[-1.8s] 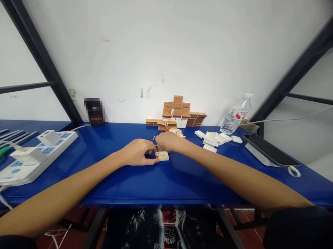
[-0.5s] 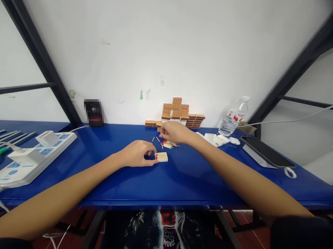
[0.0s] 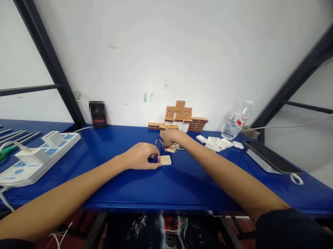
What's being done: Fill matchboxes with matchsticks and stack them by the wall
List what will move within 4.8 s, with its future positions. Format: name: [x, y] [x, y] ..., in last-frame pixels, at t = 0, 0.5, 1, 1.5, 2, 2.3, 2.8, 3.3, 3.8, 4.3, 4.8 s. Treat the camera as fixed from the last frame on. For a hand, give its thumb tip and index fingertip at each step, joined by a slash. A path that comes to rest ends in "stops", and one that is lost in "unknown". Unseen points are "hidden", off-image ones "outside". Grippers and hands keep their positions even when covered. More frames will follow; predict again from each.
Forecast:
few red-tipped matchsticks: [157, 142] [157, 142] [157, 142] [157, 142] [157, 142] [157, 140] [156, 141] [157, 142] [157, 140] [165, 153] [164, 154]
red-tipped matchstick: hidden [183, 152] [189, 156] [189, 156] [189, 156] [189, 156] [189, 156] [189, 156] [189, 156] hidden hidden
right hand: [167, 148]/[166, 143] [161, 144]/[163, 139] [160, 143]/[162, 137] [165, 143]/[163, 137] [165, 141]/[164, 137] [162, 143]/[163, 138] [161, 141]/[162, 143] [160, 143]/[157, 141] [165, 140]/[167, 143] [172, 150]/[172, 153] [168, 154]/[168, 155]

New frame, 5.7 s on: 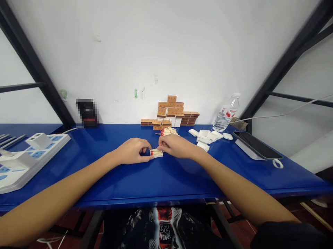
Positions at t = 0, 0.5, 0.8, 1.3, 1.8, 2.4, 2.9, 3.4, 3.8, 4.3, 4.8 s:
red-tipped matchstick: [166, 152] [166, 152] [156, 147] [156, 151] hidden hidden hidden hidden hidden hidden hidden
red-tipped matchstick: hidden hidden hidden hidden [181, 149] [157, 148] hidden hidden hidden hidden hidden
red-tipped matchstick: hidden hidden hidden hidden hidden hidden hidden [163, 147] [165, 148] [165, 148] [157, 152]
right hand: [159, 148]/[161, 149] [169, 152]/[172, 152] [159, 147]/[162, 148] [160, 152]/[162, 153] [181, 150]/[181, 149] [161, 148]/[161, 150] [166, 145]/[167, 147] [167, 148]/[169, 149] [167, 149]/[170, 150] [168, 146]/[171, 148] [160, 154]/[161, 155]

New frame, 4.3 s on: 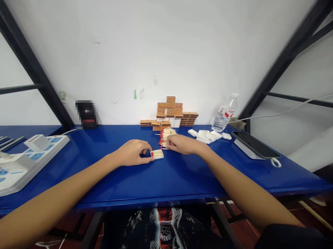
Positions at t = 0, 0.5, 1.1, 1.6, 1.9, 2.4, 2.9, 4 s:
red-tipped matchstick: [164, 148] [156, 152] [156, 152] [156, 152] hidden hidden hidden hidden
right hand: [168, 147]/[171, 148] [160, 155]/[161, 155] [159, 153]/[161, 155] [159, 152]/[161, 153] [159, 151]/[162, 153] [163, 153]/[163, 154] [162, 154]/[165, 153] [154, 156]/[155, 155]

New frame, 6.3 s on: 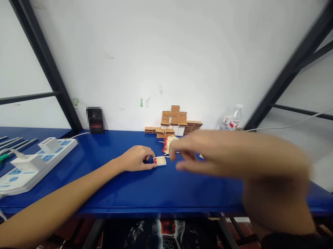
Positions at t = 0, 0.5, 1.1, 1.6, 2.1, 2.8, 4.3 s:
white matchbox tray: [160, 161] [156, 156] [153, 153] [153, 152] [152, 151] [155, 146] [155, 149]
brown matchbox sleeve: [197, 122] [197, 122] [197, 122] [197, 122] [198, 121] [166, 141] [160, 148]
left hand: [156, 166]/[154, 163] [153, 160]/[151, 156] [149, 157]/[148, 153] [149, 155]/[147, 152] [148, 154]/[146, 151] [151, 150]/[151, 146] [158, 155]/[157, 149]
right hand: [178, 165]/[182, 166] [170, 128]/[173, 130] [198, 117]/[199, 119] [196, 113]/[199, 116] [198, 120]/[203, 123] [166, 139]/[170, 146] [158, 151]/[156, 151]

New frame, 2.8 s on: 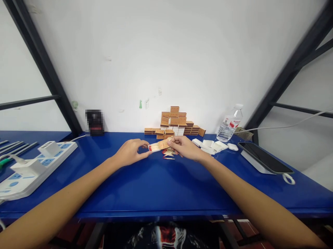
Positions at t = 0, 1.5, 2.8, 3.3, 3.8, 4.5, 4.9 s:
brown matchbox sleeve: [165, 143] [159, 150] [149, 128] stops
white matchbox tray: hidden [206, 149] hidden [209, 148] [166, 167] stops
left hand: [151, 152]/[151, 148] [158, 157]/[157, 150] [149, 125]/[149, 126] [148, 147]/[147, 148] [162, 174]/[160, 161] [161, 171]/[161, 164] [162, 172]/[165, 164]
right hand: [165, 141]/[170, 147] [157, 153]/[156, 153] [188, 134]/[188, 136] [203, 145]/[208, 145] [163, 165]/[166, 165] [169, 149]/[170, 149] [169, 149]/[171, 149]

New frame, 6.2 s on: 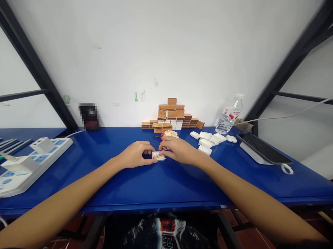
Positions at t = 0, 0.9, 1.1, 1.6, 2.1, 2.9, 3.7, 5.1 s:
right hand: [160, 154]/[160, 153] [160, 156]/[161, 156] [162, 156]/[165, 158] [163, 153]/[161, 157] [167, 153]/[169, 152] [164, 152]/[165, 153] [164, 151]/[165, 152] [167, 149]/[169, 150]

